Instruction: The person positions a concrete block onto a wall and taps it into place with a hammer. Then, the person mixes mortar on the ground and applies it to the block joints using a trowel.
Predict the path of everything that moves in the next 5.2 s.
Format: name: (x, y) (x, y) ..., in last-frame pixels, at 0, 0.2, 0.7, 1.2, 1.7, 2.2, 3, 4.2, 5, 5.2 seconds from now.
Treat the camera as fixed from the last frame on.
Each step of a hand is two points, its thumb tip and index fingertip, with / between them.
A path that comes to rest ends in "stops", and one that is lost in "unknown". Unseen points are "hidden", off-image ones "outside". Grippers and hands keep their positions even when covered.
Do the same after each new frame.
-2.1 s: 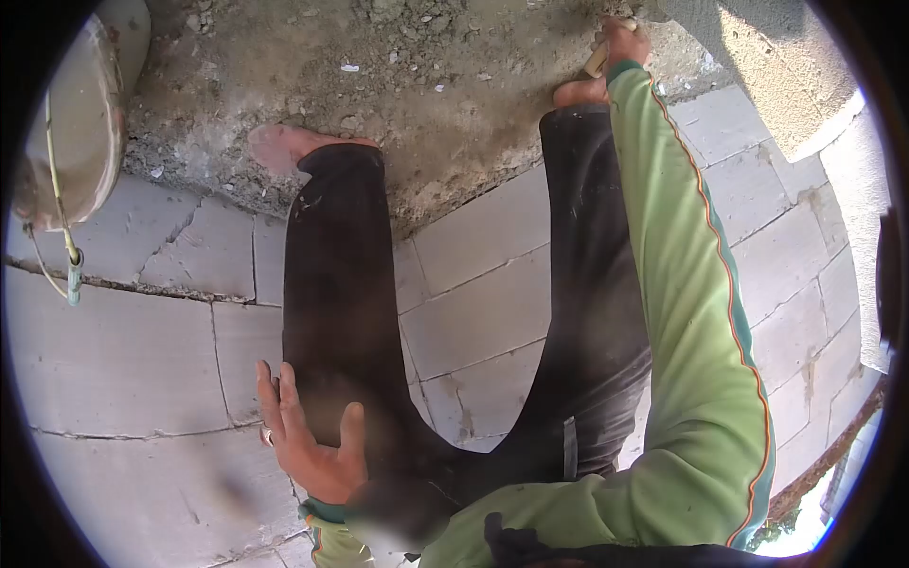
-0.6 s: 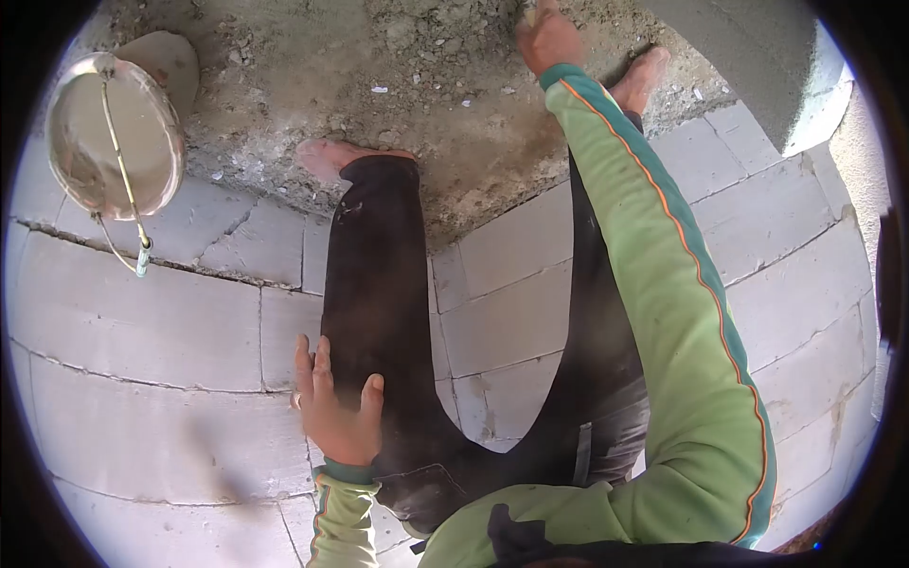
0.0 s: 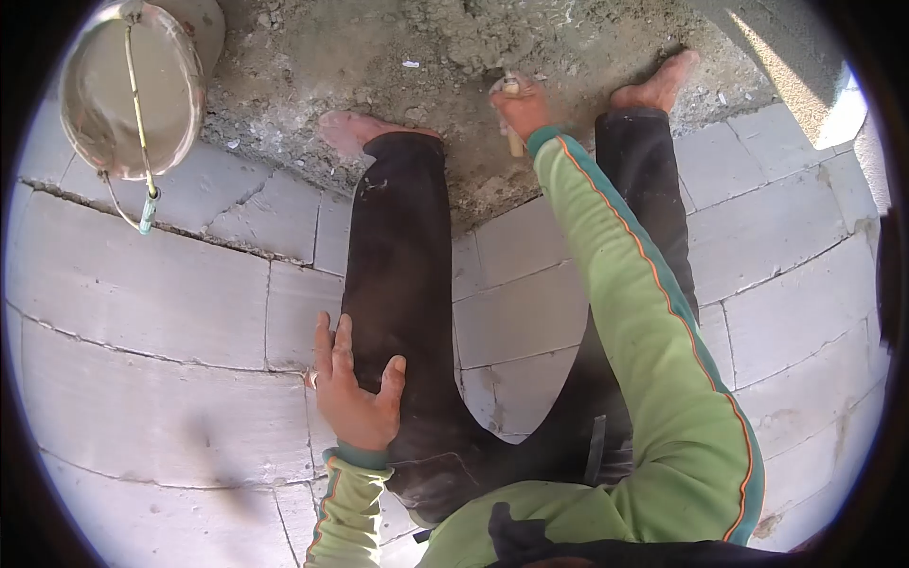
trowel with wooden handle: (510, 82) (462, 50) (460, 9) (478, 66) outside (501, 21) (522, 87) (524, 34) (429, 25) (403, 4)
right hand: (492, 95)/(496, 90) (454, 94)/(468, 80) (511, 33)/(511, 16) (509, 86)/(517, 68) (522, 18)/outside (551, 43)/(549, 28) (501, 135)/(507, 131) (514, 53)/(495, 82) (418, 54)/(432, 49) (392, 38)/(405, 26)

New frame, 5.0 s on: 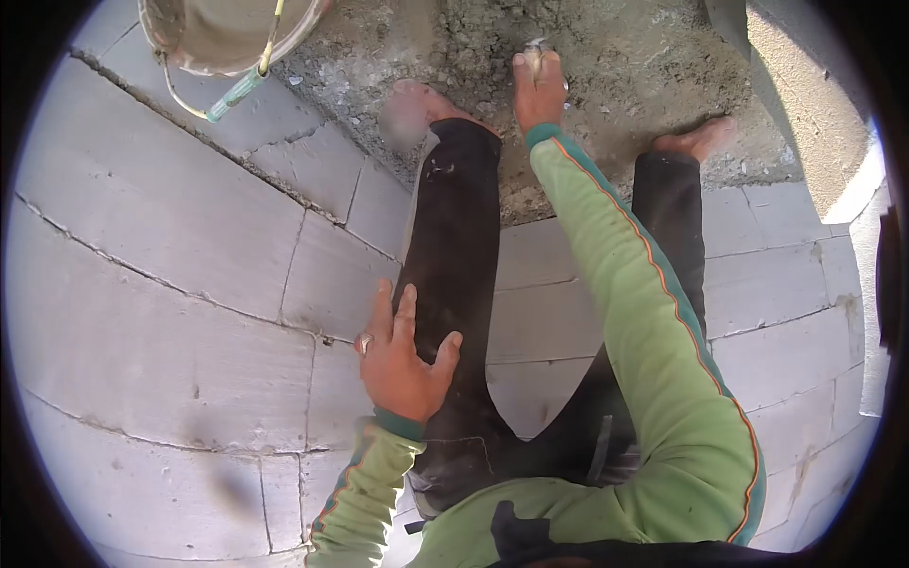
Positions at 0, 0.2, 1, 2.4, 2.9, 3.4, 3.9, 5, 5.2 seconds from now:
trowel with wooden handle: (538, 34) (542, 11) (518, 22) outside outside outside outside outside outside
left hand: (451, 339)/(408, 292) (449, 340)/(407, 291) (437, 337)/(391, 287) (475, 472)/(474, 439) outside (444, 567)/(439, 567) stops
right hand: (522, 56)/(532, 56) (524, 35)/(532, 29) (534, 43)/(531, 64) outside outside outside outside outside outside

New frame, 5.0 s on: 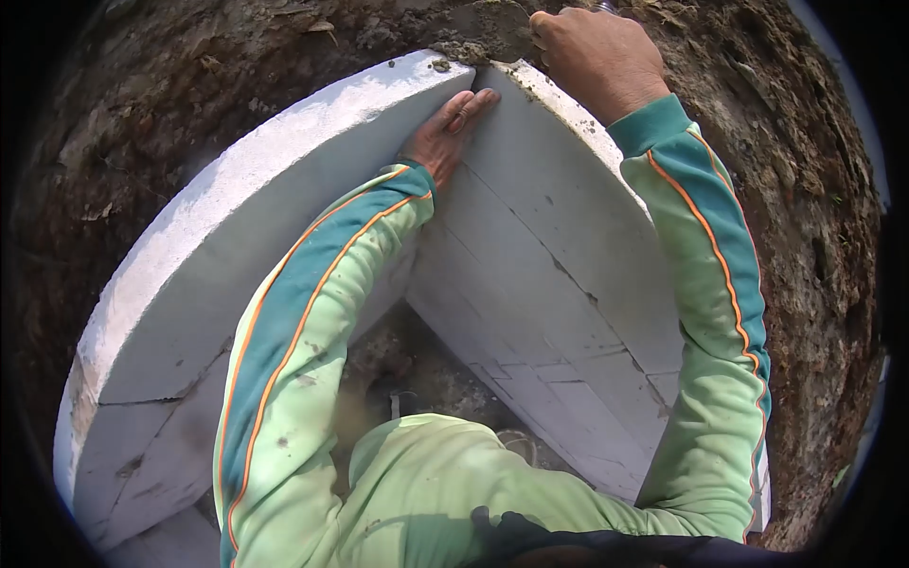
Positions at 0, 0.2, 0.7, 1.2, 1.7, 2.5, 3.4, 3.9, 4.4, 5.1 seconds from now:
trowel with wooden handle: (500, 28) (510, 27) (490, 37) (501, 34) (535, 23) (552, 158) (517, 41) (523, 25) (545, 42) (605, 120)
left hand: (450, 129)/(478, 99) (448, 129)/(475, 100) (447, 135)/(471, 102) (454, 140)/(472, 107) (457, 144)/(473, 112) (456, 143)/(478, 108) (457, 144)/(470, 114) (460, 128)/(475, 100) (462, 136)/(477, 104) (466, 115)/(494, 93)
right hand: (558, 50)/(563, 54) (568, 46)/(561, 37) (553, 58)/(556, 47) (570, 66)/(567, 49) (579, 79)/(589, 63) (541, 250)/(565, 206) (609, 79)/(576, 55) (611, 67)/(581, 39) (606, 106)/(588, 71) (591, 179)/(596, 159)

